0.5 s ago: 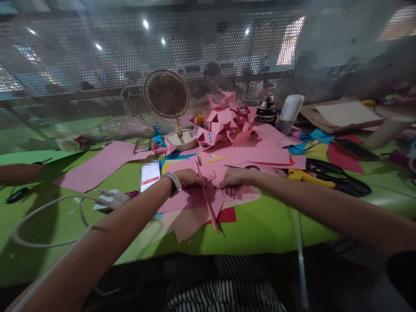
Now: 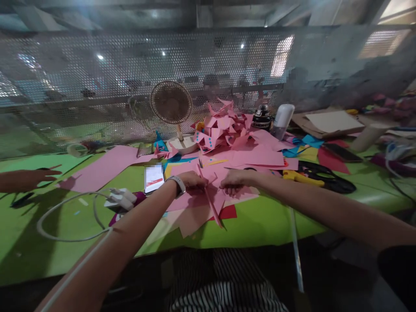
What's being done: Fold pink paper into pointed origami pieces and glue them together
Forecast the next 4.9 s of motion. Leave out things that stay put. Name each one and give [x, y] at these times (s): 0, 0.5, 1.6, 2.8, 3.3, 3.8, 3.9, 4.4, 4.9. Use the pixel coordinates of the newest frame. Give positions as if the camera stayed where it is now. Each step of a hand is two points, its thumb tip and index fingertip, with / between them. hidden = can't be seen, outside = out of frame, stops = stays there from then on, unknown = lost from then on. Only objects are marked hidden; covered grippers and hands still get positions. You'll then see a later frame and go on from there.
left hand: [209, 187]/[205, 189] [204, 180]/[200, 177] [216, 177]/[216, 178] [215, 176]/[216, 183] [216, 178]/[219, 184] [217, 182]/[220, 186] [217, 183]/[220, 187] [217, 182]/[220, 186] [220, 181]/[216, 190]
right hand: [219, 190]/[224, 193] [214, 173]/[220, 187] [215, 167]/[223, 176] [215, 172]/[222, 181] [214, 172]/[222, 180] [213, 174]/[222, 182] [213, 175]/[222, 183] [213, 175]/[218, 184] [213, 174]/[222, 181]

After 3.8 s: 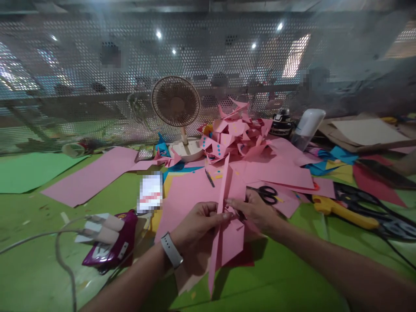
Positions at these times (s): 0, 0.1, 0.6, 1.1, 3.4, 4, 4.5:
pointed pink origami piece: [225, 223] [224, 223] [225, 224] [227, 224] [206, 183] [203, 188] [208, 189]
left hand: [232, 216]/[234, 218] [232, 217]/[234, 218] [232, 216]/[234, 218] [235, 213]/[229, 224] [205, 183]/[206, 197] [208, 188]/[210, 195] [216, 197]/[215, 195]
right hand: [226, 201]/[238, 212] [226, 203]/[237, 214] [226, 203]/[232, 215] [226, 202]/[238, 212] outside [236, 218]/[217, 215] [233, 217]/[221, 215]

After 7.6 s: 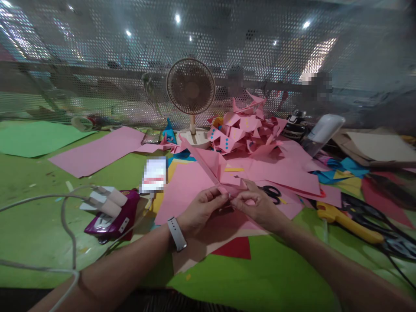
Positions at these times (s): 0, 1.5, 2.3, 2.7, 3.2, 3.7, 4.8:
pointed pink origami piece: [216, 175] [216, 175] [216, 175] [210, 173] [213, 173] [214, 172] [215, 190]
left hand: [229, 197]/[231, 197] [231, 195]/[235, 197] [231, 195]/[236, 200] [224, 185]/[225, 191] [230, 188]/[230, 193] [226, 188]/[227, 192] [238, 204]/[237, 219]
right hand: [232, 203]/[234, 208] [231, 202]/[232, 212] [231, 202]/[231, 211] [242, 189]/[240, 185] [228, 200]/[227, 210] [239, 190]/[230, 206] [239, 193]/[240, 207]

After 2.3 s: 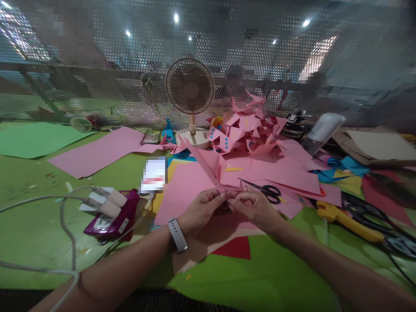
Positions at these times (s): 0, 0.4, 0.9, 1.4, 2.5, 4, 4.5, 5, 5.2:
pointed pink origami piece: [216, 175] [210, 173] [212, 173] [213, 172] [215, 190] [238, 174] [221, 190] [222, 200] [220, 195]
left hand: [231, 195]/[235, 200] [223, 185]/[225, 191] [229, 188]/[230, 193] [226, 188]/[227, 192] [237, 204]/[237, 219] [193, 162]/[206, 168] [215, 179]/[215, 184] [224, 190]/[223, 200] [224, 189]/[220, 203]
right hand: [231, 202]/[231, 211] [241, 189]/[240, 185] [228, 200]/[227, 210] [239, 190]/[230, 206] [239, 193]/[240, 207] [253, 175]/[251, 176] [240, 202]/[230, 185] [238, 219]/[229, 214] [238, 217]/[231, 214]

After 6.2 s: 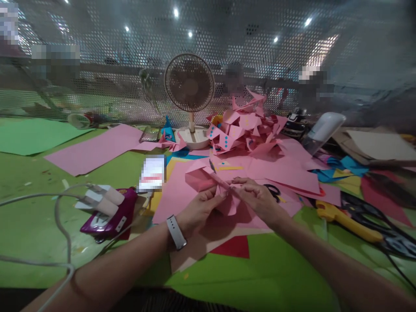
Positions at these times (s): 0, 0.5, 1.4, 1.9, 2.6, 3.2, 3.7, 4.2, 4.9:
left hand: [229, 194]/[232, 194] [228, 193]/[232, 193] [229, 193]/[230, 190] [231, 194]/[232, 190] [230, 193]/[232, 192] [229, 191]/[229, 192] [227, 189]/[229, 192] [222, 184]/[226, 187] unknown
right hand: [235, 190]/[237, 201] [234, 190]/[237, 200] [233, 189]/[238, 200] [234, 188]/[237, 199] [234, 188]/[236, 199] [233, 190]/[236, 201] [232, 191]/[233, 203] [238, 186]/[233, 199] [231, 195]/[227, 210]

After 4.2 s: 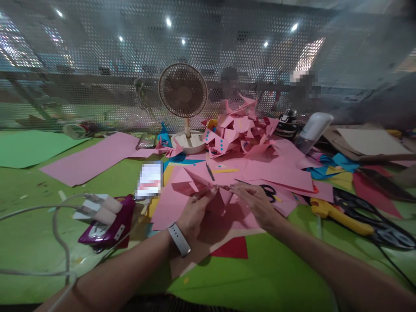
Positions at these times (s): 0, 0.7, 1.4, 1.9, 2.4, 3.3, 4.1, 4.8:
pointed pink origami piece: [208, 188] [208, 189] [205, 187] [204, 185] [215, 218] [222, 220] [222, 198] [215, 176]
right hand: [234, 189]/[229, 201] [227, 198]/[224, 212] [224, 201]/[225, 209] [227, 198]/[225, 203] [242, 192]/[247, 202] [240, 192]/[249, 202] [242, 201]/[234, 196] [244, 187]/[232, 174]

